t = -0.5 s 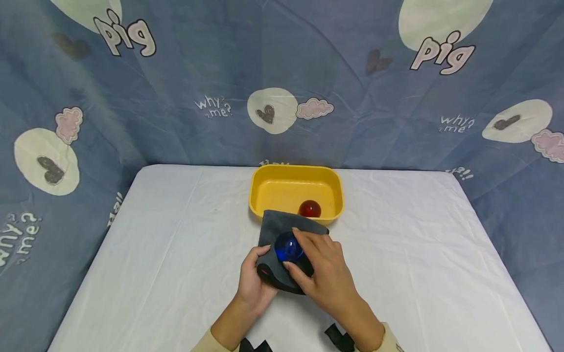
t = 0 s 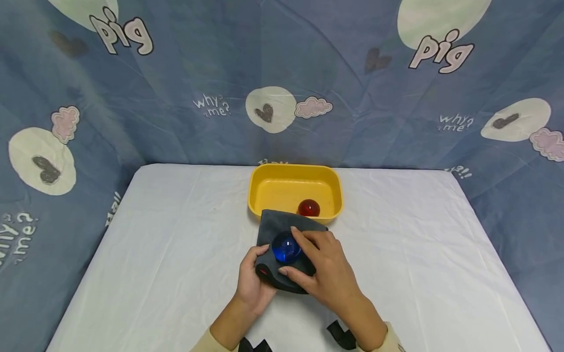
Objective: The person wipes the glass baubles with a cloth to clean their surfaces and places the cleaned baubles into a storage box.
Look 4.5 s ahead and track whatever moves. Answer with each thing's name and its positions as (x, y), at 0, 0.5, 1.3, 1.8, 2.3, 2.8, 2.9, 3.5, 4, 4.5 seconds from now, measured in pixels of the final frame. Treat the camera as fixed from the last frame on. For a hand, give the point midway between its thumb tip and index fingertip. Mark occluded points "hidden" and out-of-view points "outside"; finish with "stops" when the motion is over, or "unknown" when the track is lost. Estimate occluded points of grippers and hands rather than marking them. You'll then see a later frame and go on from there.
blue glass ball: (286, 247) (284, 250) (289, 245) (286, 248) (286, 250) (290, 250) (290, 248) (288, 253) (286, 259) (290, 251)

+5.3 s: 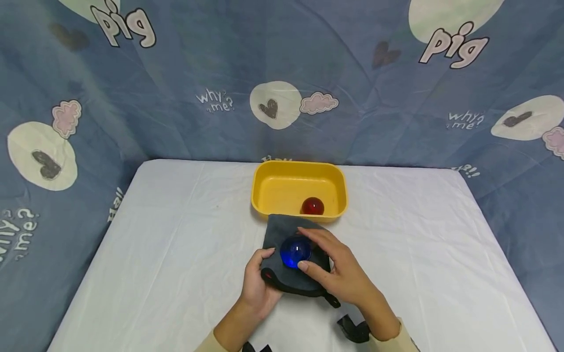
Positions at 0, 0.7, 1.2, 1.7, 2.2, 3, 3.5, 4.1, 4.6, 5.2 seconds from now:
right hand: (291, 245) (286, 247) (289, 248) (288, 248) (287, 246) (286, 253) (287, 257) (289, 251) (288, 251) (287, 258)

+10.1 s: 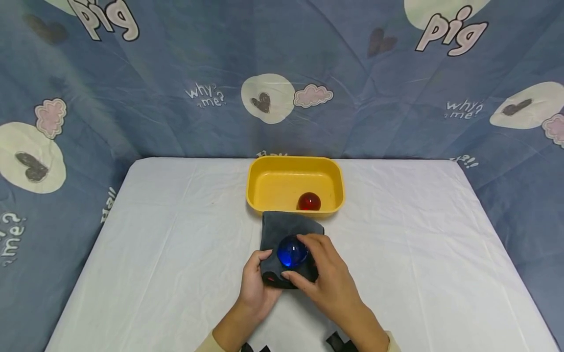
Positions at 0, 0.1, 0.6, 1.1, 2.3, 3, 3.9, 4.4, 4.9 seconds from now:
right hand: (283, 254) (285, 253) (285, 259) (286, 258) (286, 260) (291, 258) (290, 249) (297, 248) (290, 248)

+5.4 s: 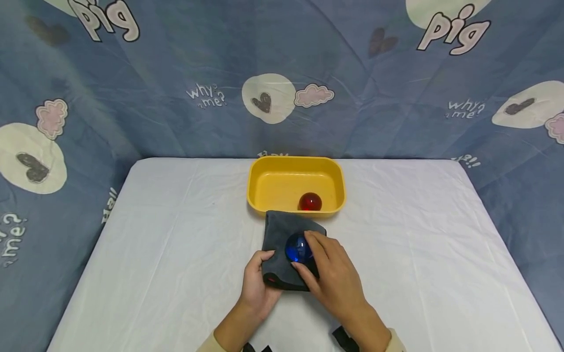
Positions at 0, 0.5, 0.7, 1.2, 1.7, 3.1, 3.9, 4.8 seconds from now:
blue glass ball: (300, 248) (303, 252) (303, 253) (299, 250) (295, 248) (303, 250) (306, 203) (294, 192)
dark gray cloth: (293, 251) (295, 254) (296, 255) (294, 251) (292, 249) (288, 257) (281, 256) (281, 255)
left hand: (272, 241) (274, 244) (275, 245) (272, 241) (270, 240) (264, 243) (254, 242) (252, 242)
right hand: (291, 247) (295, 248) (297, 249) (290, 251) (284, 252) (301, 242) (301, 200) (285, 190)

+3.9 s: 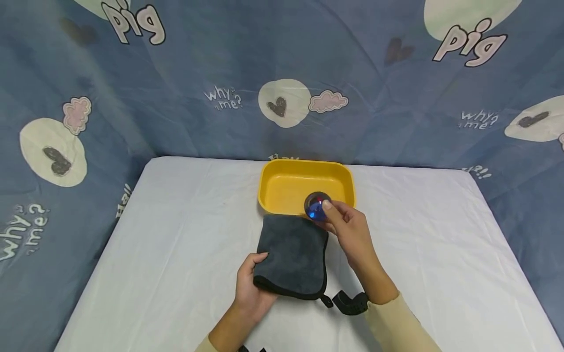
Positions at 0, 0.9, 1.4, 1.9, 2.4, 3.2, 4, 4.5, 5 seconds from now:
blue glass ball: (318, 206) (305, 195) (301, 199) (300, 200) (298, 201) (301, 204) stops
dark gray cloth: (292, 257) (291, 256) (289, 258) (290, 257) (289, 258) (286, 256) (280, 257) (252, 263) hidden
left hand: (265, 243) (263, 243) (262, 244) (262, 245) (262, 245) (259, 244) (252, 245) (223, 253) unknown
right hand: (313, 203) (296, 192) (289, 198) (287, 202) (288, 202) (286, 195) (302, 191) (323, 201) unknown

